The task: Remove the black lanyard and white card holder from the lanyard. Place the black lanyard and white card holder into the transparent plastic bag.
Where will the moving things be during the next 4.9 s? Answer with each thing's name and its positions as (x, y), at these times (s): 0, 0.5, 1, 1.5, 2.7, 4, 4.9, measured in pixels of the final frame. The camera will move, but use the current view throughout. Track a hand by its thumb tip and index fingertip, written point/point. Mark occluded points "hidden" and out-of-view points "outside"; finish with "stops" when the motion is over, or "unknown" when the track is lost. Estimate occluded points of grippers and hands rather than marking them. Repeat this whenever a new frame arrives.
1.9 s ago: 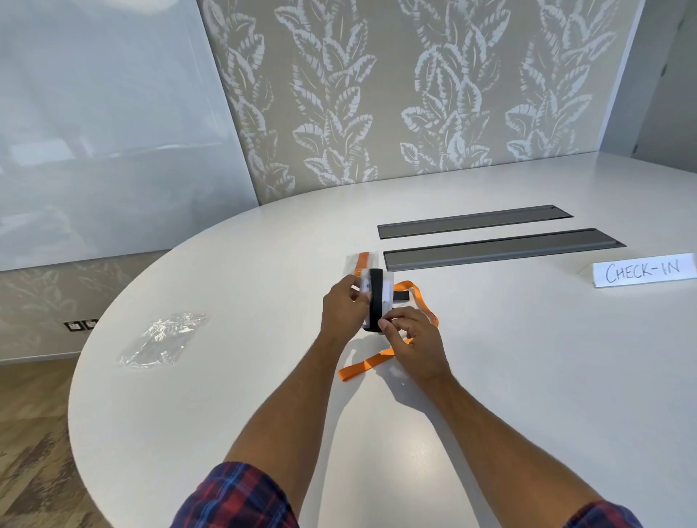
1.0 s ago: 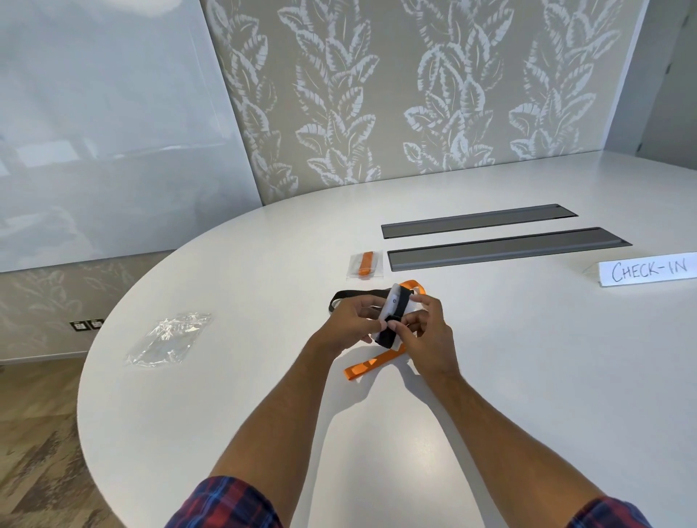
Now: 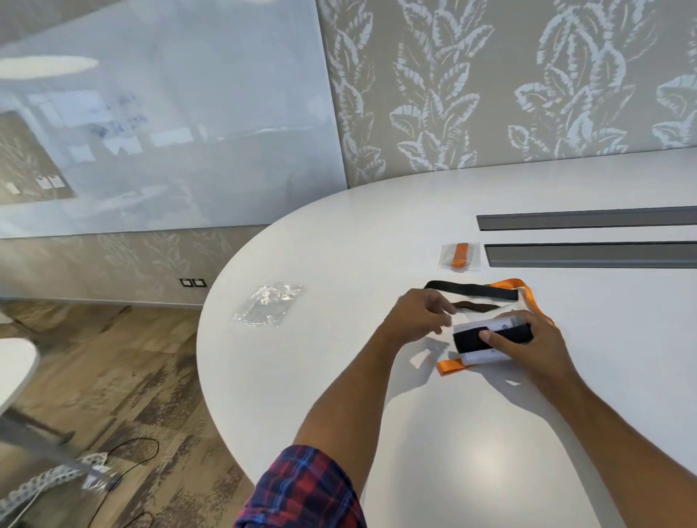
white card holder with black lanyard: (490, 339) (490, 336) (492, 336) (491, 335) (513, 327) (500, 326) (501, 327)
transparent plastic bag: (269, 304) (269, 304) (272, 297) (286, 287) (436, 329) (449, 328) (436, 319)
left hand: (437, 318)/(443, 315) (282, 326)/(283, 315) (266, 326)/(273, 321) (272, 314)/(278, 309) (411, 308)/(424, 302) (448, 331)/(442, 336) (469, 329)/(464, 337)
right hand: (484, 336)/(497, 328) (483, 334)/(497, 327) (484, 335)/(498, 325) (483, 333)/(497, 323) (507, 321)/(523, 316) (494, 318)/(516, 312) (494, 318)/(517, 312)

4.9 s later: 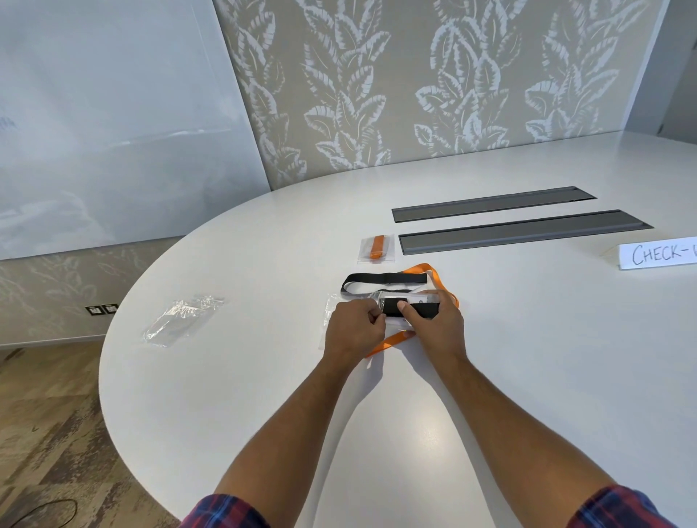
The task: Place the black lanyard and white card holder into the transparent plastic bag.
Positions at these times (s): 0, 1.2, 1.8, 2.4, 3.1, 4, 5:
white card holder with black lanyard: (408, 308) (378, 295) (373, 308) (383, 307) (406, 307) (347, 244) (341, 246)
transparent plastic bag: (351, 309) (374, 299) (370, 308) (381, 305) (406, 305) (350, 244) (340, 247)
left hand: (382, 315)/(378, 323) (399, 304)/(397, 309) (400, 307)/(398, 310) (407, 305)/(403, 310) (415, 313)/(414, 304) (331, 255)/(345, 245) (339, 269)/(341, 263)
right hand: (401, 301)/(420, 293) (410, 300)/(398, 299) (403, 304)/(398, 294) (409, 301)/(421, 283) (415, 300)/(420, 282) (351, 258)/(347, 238) (357, 265)/(355, 265)

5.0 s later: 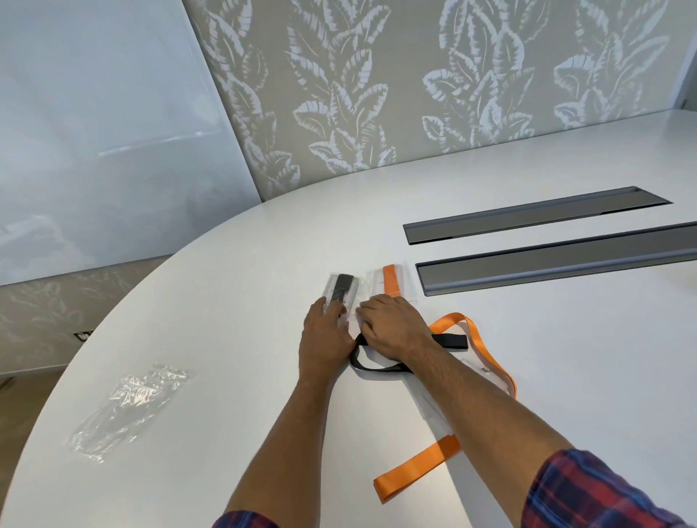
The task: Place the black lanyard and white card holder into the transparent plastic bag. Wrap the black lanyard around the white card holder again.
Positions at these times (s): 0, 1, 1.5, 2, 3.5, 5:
white card holder with black lanyard: (403, 359) (403, 359) (403, 359) (403, 359) (468, 403) (401, 335)
left hand: (341, 324)/(343, 314) (365, 351)/(345, 327) (378, 381)/(353, 352) (389, 397)/(357, 354) (447, 354)/(457, 366) (368, 312)/(367, 309)
right hand: (364, 318)/(362, 314) (459, 331)/(456, 321) (458, 372)/(486, 365) (439, 380)/(476, 355) (504, 393)/(509, 343) (418, 400)/(397, 415)

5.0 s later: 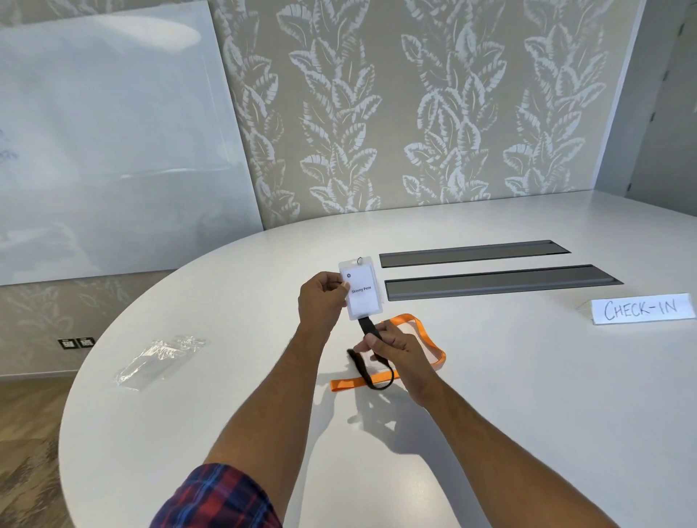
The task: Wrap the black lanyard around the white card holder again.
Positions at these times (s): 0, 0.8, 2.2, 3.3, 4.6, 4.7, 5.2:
white card holder with black lanyard: (362, 296) (364, 338) (363, 364) (358, 321) (362, 322) (360, 317) (358, 308)
left hand: (344, 288)/(344, 286) (343, 330)/(343, 325) (349, 359)/(364, 351) (338, 328)/(345, 314) (352, 303)/(357, 311) (348, 298)/(350, 307) (339, 297)/(341, 307)
right hand: (369, 336)/(356, 345) (389, 309)/(373, 310) (415, 305)/(408, 290) (367, 357)/(360, 363) (401, 346)/(390, 349) (397, 347)/(386, 351) (359, 364)/(353, 373)

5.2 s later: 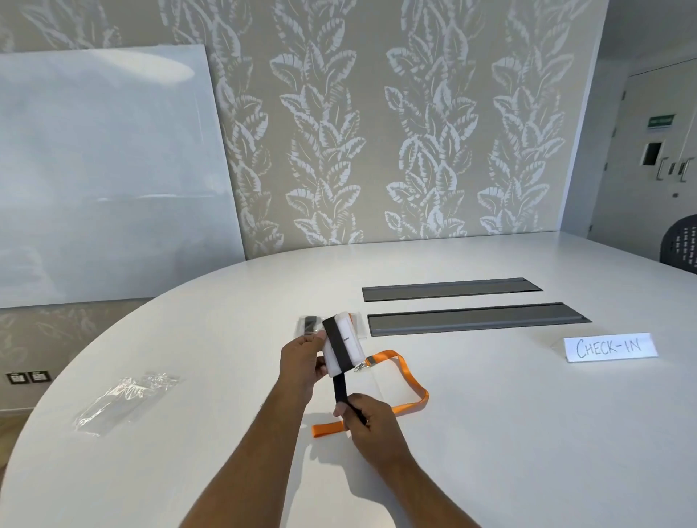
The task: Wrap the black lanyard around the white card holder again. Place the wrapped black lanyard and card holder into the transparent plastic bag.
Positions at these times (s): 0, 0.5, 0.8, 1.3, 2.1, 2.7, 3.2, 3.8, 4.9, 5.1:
white card holder with black lanyard: (342, 345) (334, 348) (331, 350) (336, 360) (342, 371) (347, 379) (347, 397) (350, 398) (336, 424) (336, 424)
left hand: (323, 334)/(325, 344) (314, 333)/(315, 345) (311, 332)/(310, 343) (320, 338)/(318, 345) (331, 348)/(328, 353) (334, 361)/(328, 366) (344, 383)/(340, 379) (347, 394)/(344, 381) (335, 408)/(331, 407) (310, 397)/(303, 403)
right hand: (342, 405)/(335, 415) (347, 395)/(342, 409) (345, 397)/(338, 409) (345, 396)/(337, 392) (353, 391)/(345, 394) (358, 393)/(349, 381) (359, 397)/(351, 384) (356, 395)/(363, 380) (342, 404)/(350, 395) (342, 406)/(349, 398)

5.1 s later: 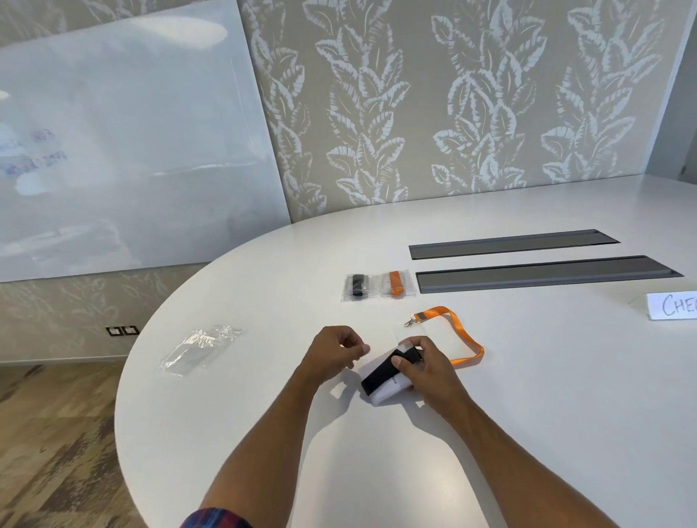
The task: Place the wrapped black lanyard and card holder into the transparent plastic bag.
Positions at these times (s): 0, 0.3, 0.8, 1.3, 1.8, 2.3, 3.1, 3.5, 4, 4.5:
white card holder with black lanyard: (389, 373) (388, 371) (389, 371) (388, 373) (387, 373) (388, 373) (389, 373) (390, 372) (390, 375) (393, 346)
transparent plastic bag: (202, 347) (202, 347) (202, 347) (199, 348) (201, 348) (216, 343) (340, 356) stops
left hand: (363, 349)/(356, 353) (283, 341)/(273, 321) (226, 370)/(206, 369) (220, 369)/(206, 375) (225, 366)/(203, 372) (225, 372)/(215, 345) (309, 360)/(325, 347) (356, 363)/(350, 359) (351, 367)/(355, 375) (365, 365)/(357, 373)
right hand: (394, 357)/(401, 350) (395, 357)/(401, 348) (395, 357)/(401, 346) (395, 358)/(400, 347) (393, 358)/(400, 347) (392, 358)/(400, 347) (393, 357)/(401, 345) (394, 357)/(403, 345) (393, 357)/(402, 343) (398, 345)/(417, 335)

